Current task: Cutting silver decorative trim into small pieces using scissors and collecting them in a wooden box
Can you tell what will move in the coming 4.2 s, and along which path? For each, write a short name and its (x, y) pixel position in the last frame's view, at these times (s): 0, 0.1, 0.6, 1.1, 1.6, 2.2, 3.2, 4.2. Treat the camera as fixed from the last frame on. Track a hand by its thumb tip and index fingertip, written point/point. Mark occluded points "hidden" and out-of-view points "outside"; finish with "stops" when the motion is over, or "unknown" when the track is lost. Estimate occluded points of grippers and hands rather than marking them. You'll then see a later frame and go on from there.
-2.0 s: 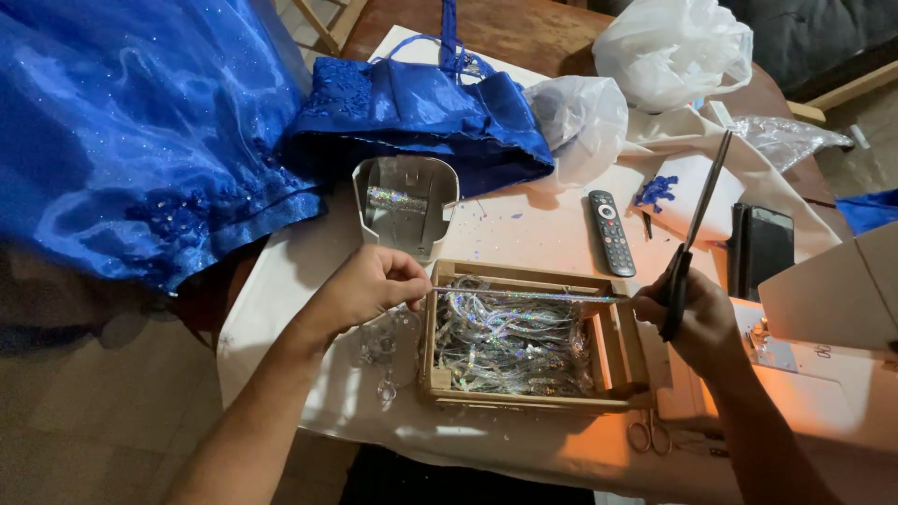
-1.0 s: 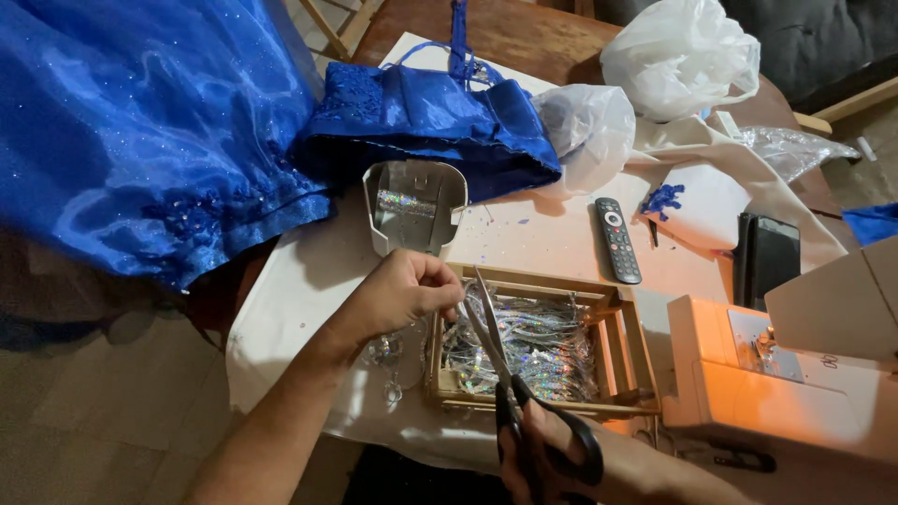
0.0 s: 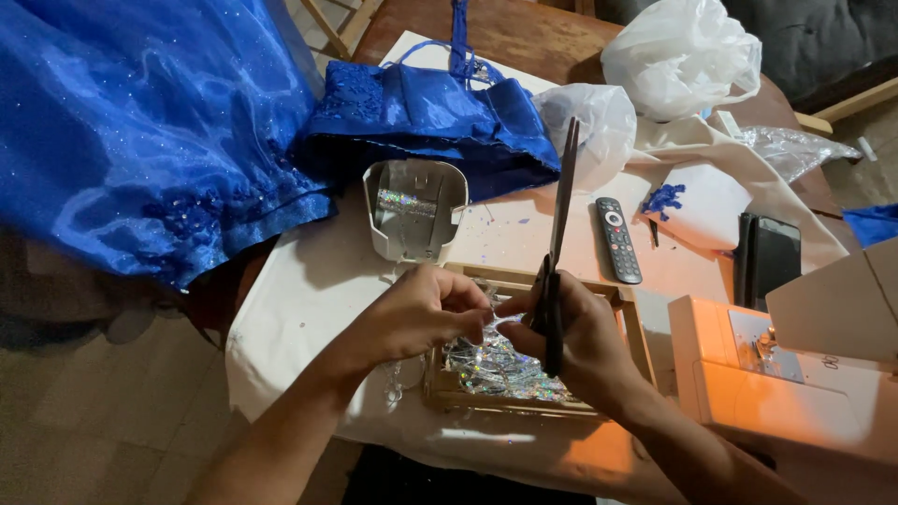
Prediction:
large black-handled scissors: (550, 267) (552, 263) (545, 264) (689, 253) (683, 256) (507, 384) (560, 276) (698, 259)
silver sequin trim strand: (492, 317) (497, 313) (499, 319) (536, 298) (534, 299) (469, 297) (490, 318) (540, 301)
left hand: (496, 318)/(490, 325) (501, 324)/(493, 327) (496, 323)/(496, 328) (445, 292)/(441, 301) (437, 291)/(436, 300) (464, 295)/(463, 307) (485, 315)/(484, 325) (447, 297)/(444, 305)
right hand: (501, 331)/(511, 312) (501, 332)/(522, 311) (497, 332)/(519, 308) (638, 306)/(656, 301) (643, 308)/(658, 304) (532, 407)/(521, 466) (501, 338)/(511, 317) (646, 312)/(667, 310)

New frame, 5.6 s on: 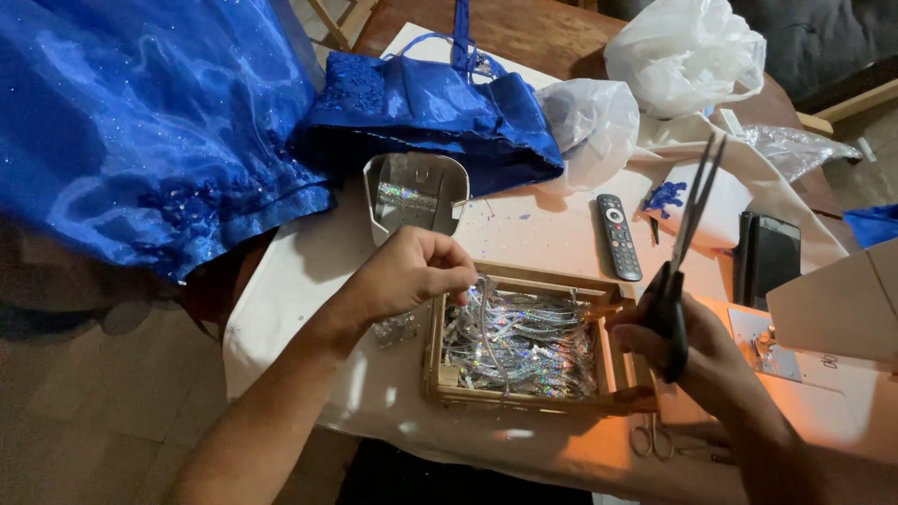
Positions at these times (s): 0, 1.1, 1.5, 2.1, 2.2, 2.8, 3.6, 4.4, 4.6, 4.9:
large black-handled scissors: (672, 275) (606, 262) (583, 298) (591, 308) (564, 381) (505, 371) (504, 362) (557, 258) (556, 255) (654, 240)
silver sequin trim strand: (483, 316) (480, 305) (478, 300) (474, 300) (474, 299) (478, 302) (468, 305) (493, 313) (498, 311) (533, 293)
left hand: (477, 281)/(473, 290) (472, 302)/(466, 303) (462, 301)/(464, 303) (461, 301)/(461, 304) (465, 298)/(463, 302) (470, 306)/(470, 311) (466, 304)/(464, 309) (489, 319)/(484, 325) (498, 320)/(489, 325) (464, 297)/(459, 303)
right hand: (618, 336)/(624, 325) (594, 316)/(614, 294) (583, 346)/(579, 341) (609, 357)/(597, 407) (601, 414)/(565, 450) (519, 386)/(507, 452) (511, 382)/(509, 437) (500, 327)/(523, 305) (510, 324)/(528, 299) (610, 300)/(631, 285)

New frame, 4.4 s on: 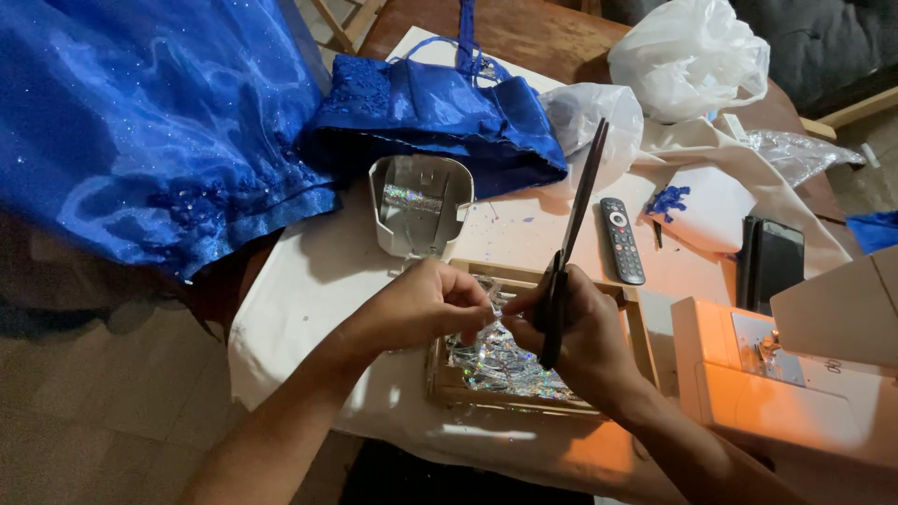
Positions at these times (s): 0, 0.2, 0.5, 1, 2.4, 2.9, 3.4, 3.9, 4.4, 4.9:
large black-handled scissors: (561, 261) (560, 258) (658, 244) (669, 259) (496, 343) (553, 304) (564, 258) (690, 245) (685, 258) (606, 359)
silver sequin trim strand: (497, 314) (502, 312) (537, 295) (487, 308) (471, 297) (474, 308) (506, 317) (540, 294) (535, 299) (477, 302)
left hand: (493, 321)/(488, 326) (503, 321)/(493, 327) (468, 298)/(463, 304) (444, 288)/(440, 297) (471, 286)/(466, 299) (470, 298)/(471, 306) (499, 320)/(504, 326) (452, 293)/(448, 304) (444, 287)/(440, 297) (459, 288)/(456, 299)
right hand: (504, 329)/(527, 307) (514, 326)/(531, 301) (614, 303)/(634, 288) (650, 316)/(660, 301) (510, 365)/(495, 411) (509, 381)/(519, 366) (509, 327)/(532, 301) (636, 301)/(654, 292) (645, 313)/(663, 304) (664, 416)/(593, 408)

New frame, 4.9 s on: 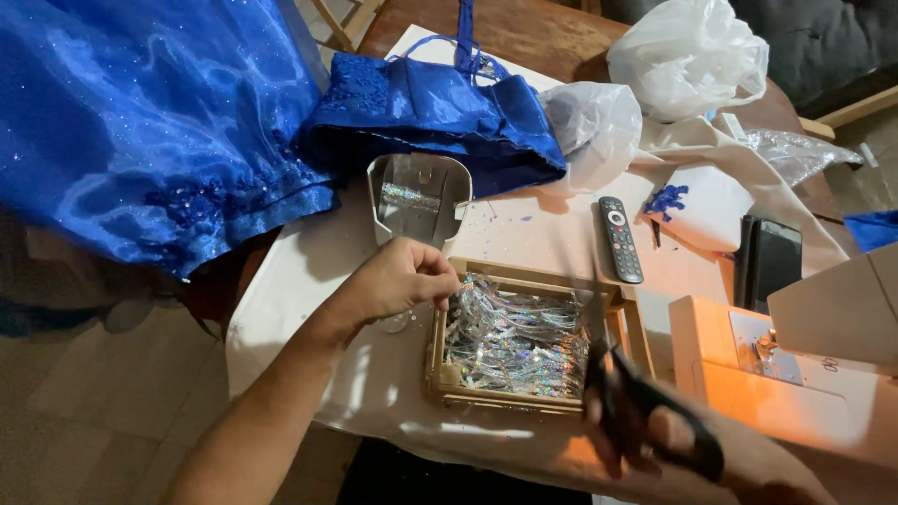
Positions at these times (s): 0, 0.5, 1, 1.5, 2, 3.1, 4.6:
large black-handled scissors: (603, 358) (498, 347) (541, 299) (548, 259) (697, 255) (513, 385) (531, 250)
silver sequin trim strand: (474, 302) (473, 295) (469, 307) (496, 311) (539, 297) (467, 295) (488, 306)
left hand: (456, 287)/(454, 298) (473, 292)/(470, 299) (464, 297)/(464, 307) (495, 320)/(490, 321) (445, 288)/(443, 297) (464, 290)/(462, 301) (481, 313)/(486, 315)
right hand: (661, 415)/(591, 407) (511, 375)/(498, 417) (501, 380)/(514, 363) (497, 327)/(521, 301) (643, 309)/(664, 302) (547, 405)/(516, 457) (492, 318)/(511, 290)

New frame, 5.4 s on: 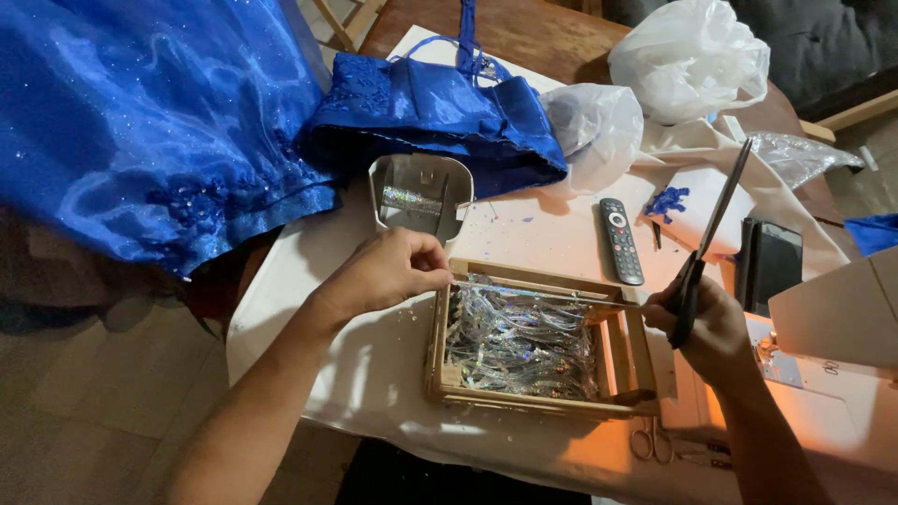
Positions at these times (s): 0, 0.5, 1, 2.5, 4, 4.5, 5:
large black-handled scissors: (697, 258) (693, 262) (689, 263) (499, 371) hidden hidden hidden
silver sequin trim strand: (544, 293) (539, 305) (539, 301) (460, 294) (408, 284) stops
white plastic container: (421, 202) (410, 227) stops
black spool of silver trim: (413, 201) (412, 240) (411, 229) stops
left hand: (451, 282)/(444, 283) (442, 299)/(441, 307) (442, 290)/(440, 298) (455, 287)/(453, 298) (400, 286)/(400, 287) stops
right hand: (645, 312)/(664, 306) (645, 318)/(661, 309) (645, 318)/(661, 310) (516, 389)/(506, 458) unknown

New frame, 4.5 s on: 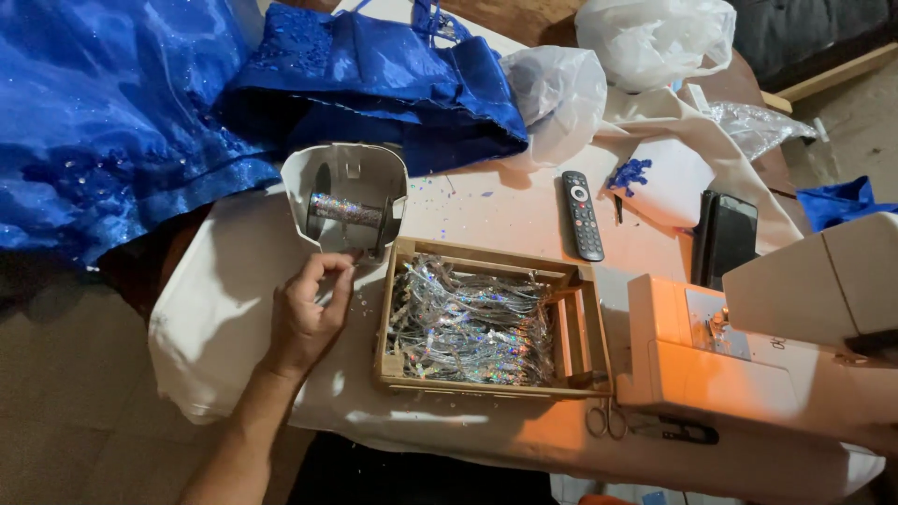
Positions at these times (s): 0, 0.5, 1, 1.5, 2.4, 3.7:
large black-handled scissors: hidden hidden (620, 409) (564, 413) (596, 407) (596, 407)
silver sequin trim strand: (355, 261) (349, 263) (354, 260) (353, 264) (378, 287) (412, 261)
black spool of silver trim: (347, 212) (347, 212) (347, 212) (347, 212) (347, 212) (354, 232)
left hand: (349, 271)/(349, 269) (350, 269)/(345, 270) (348, 270)/(350, 271) (350, 274)/(350, 274) (369, 295)/(375, 298) (378, 279)/(360, 192)

